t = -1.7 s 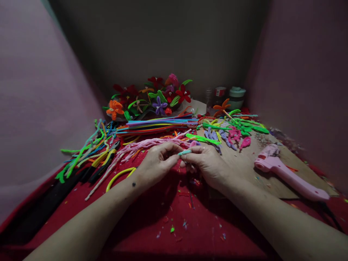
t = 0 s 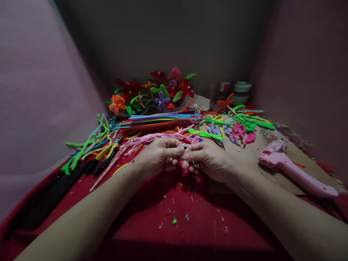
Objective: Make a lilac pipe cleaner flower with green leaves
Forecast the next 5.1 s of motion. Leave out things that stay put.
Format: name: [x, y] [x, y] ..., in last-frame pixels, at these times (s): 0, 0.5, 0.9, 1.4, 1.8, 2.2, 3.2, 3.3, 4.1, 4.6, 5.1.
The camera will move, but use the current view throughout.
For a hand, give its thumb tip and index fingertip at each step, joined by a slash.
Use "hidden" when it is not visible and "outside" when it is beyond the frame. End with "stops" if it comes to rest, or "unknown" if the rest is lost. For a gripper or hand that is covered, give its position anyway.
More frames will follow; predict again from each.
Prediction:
mint green stamen bundle with white tips: [184, 147] [184, 147] [182, 150] [182, 158] [183, 164] [183, 159] [185, 147] stops
left hand: [188, 150]/[181, 154] [189, 149]/[181, 155] [185, 146]/[184, 148] [184, 160]/[190, 152] [181, 163]/[185, 162] [184, 159]/[188, 163] [185, 148]/[184, 138] [186, 155]/[187, 142] [183, 146]/[180, 148] [184, 150]/[178, 156] [185, 151]/[185, 145]
right hand: [181, 159]/[182, 162] [179, 155]/[183, 163] [183, 153]/[186, 157] [186, 160]/[191, 161] [184, 162]/[189, 163] [185, 158]/[189, 160] [187, 148]/[189, 158] [186, 147]/[191, 157] [188, 149]/[187, 159] [187, 151]/[185, 161] [189, 149]/[187, 157]

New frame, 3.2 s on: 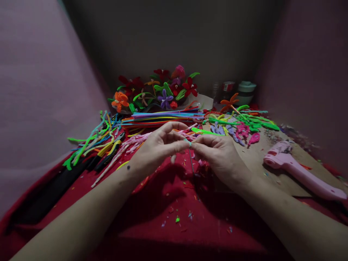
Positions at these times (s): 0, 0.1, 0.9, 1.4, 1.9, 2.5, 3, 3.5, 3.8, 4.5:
mint green stamen bundle with white tips: [190, 144] [187, 143] [187, 145] [185, 145] [187, 145] [185, 150] [186, 152] [187, 154] [187, 154] [200, 129]
left hand: [190, 146]/[189, 135] [191, 152]/[192, 140] [188, 144]/[185, 146] [188, 147]/[182, 154] [189, 149]/[190, 143] [183, 151]/[178, 154] [187, 150]/[188, 149] [183, 151]/[182, 155] [185, 151]/[186, 156] [186, 151]/[186, 157]
right hand: [192, 146]/[193, 156] [191, 145]/[196, 155] [193, 146]/[191, 157] [192, 149]/[190, 159] [193, 147]/[191, 155] [193, 151]/[192, 163] [192, 149]/[189, 156] [188, 156]/[192, 163] [188, 156]/[194, 162] [205, 130]/[208, 136]

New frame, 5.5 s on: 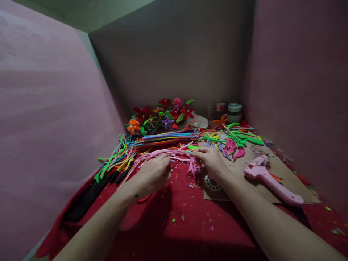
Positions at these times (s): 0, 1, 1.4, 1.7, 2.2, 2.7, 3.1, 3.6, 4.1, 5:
mint green stamen bundle with white tips: [189, 153] [184, 164] [182, 166] [182, 166] [185, 165] [186, 163] [186, 162] [186, 156] [181, 153] [178, 153]
white perforated spool of green wire: [213, 182] [213, 182] [213, 182] [213, 182] [213, 182] [213, 182] [213, 182] [213, 182] [213, 181] [181, 164]
left hand: [165, 169]/[169, 170] [180, 166]/[186, 165] [180, 168]/[185, 168] [180, 167]/[186, 167] [183, 168]/[186, 166] [181, 165]/[183, 169] [181, 165]/[182, 171] [184, 159]/[180, 167] [182, 158]/[177, 162] [180, 157]/[179, 161]
right hand: [191, 153]/[195, 160] [186, 166]/[189, 170] [185, 167]/[187, 170] [184, 165]/[188, 170] [186, 165]/[189, 168] [185, 156]/[188, 166] [183, 162]/[188, 166] [190, 150]/[193, 155] [213, 187]/[207, 171] [181, 167]/[182, 154]

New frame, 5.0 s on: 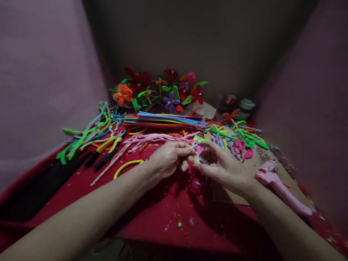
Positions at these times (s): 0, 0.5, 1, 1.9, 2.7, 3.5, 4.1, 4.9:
mint green stamen bundle with white tips: [194, 145] [192, 143] [191, 141] [190, 143] [201, 149] [204, 149] [201, 151] [204, 147]
white perforated spool of green wire: [197, 159] [194, 172] [198, 166] hidden hidden hidden [208, 165] [209, 164]
left hand: [194, 150]/[194, 155] [195, 150]/[192, 155] [192, 149]/[193, 150] [193, 150]/[193, 153] [201, 156]/[198, 162] [203, 155]/[201, 165] [201, 158]/[204, 146] [201, 151]/[203, 153]
right hand: [196, 163]/[195, 146] [203, 162]/[199, 165] [187, 172]/[191, 157] [202, 156]/[201, 164] [199, 154]/[200, 164] [201, 153]/[202, 157] [203, 151]/[204, 152] [202, 152]/[200, 154]

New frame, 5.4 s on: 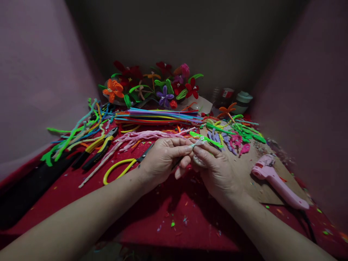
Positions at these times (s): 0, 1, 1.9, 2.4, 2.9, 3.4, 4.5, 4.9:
left hand: [195, 148]/[196, 153] [191, 153]/[193, 158] [194, 157]/[188, 163] [193, 156]/[194, 158] [195, 151]/[194, 162] [197, 154]/[196, 160] [196, 154]/[193, 161] [197, 157]/[195, 162]

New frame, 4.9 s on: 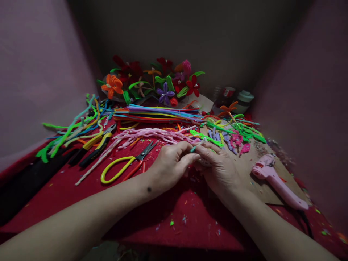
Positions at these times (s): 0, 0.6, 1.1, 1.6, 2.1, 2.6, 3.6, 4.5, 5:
left hand: [198, 155]/[196, 161] [196, 151]/[194, 159] [195, 152]/[195, 157] [194, 155]/[195, 158] [194, 148]/[194, 156] [188, 152]/[190, 154] [199, 151]/[192, 158] [200, 156]/[194, 162] [199, 153]/[195, 163]
right hand: [197, 148]/[199, 149] [202, 142]/[195, 151] [198, 146]/[196, 151] [198, 148]/[199, 155] [197, 146]/[199, 154] [195, 147]/[197, 156] [195, 149]/[193, 146] [197, 151]/[198, 147] [198, 152]/[193, 145]

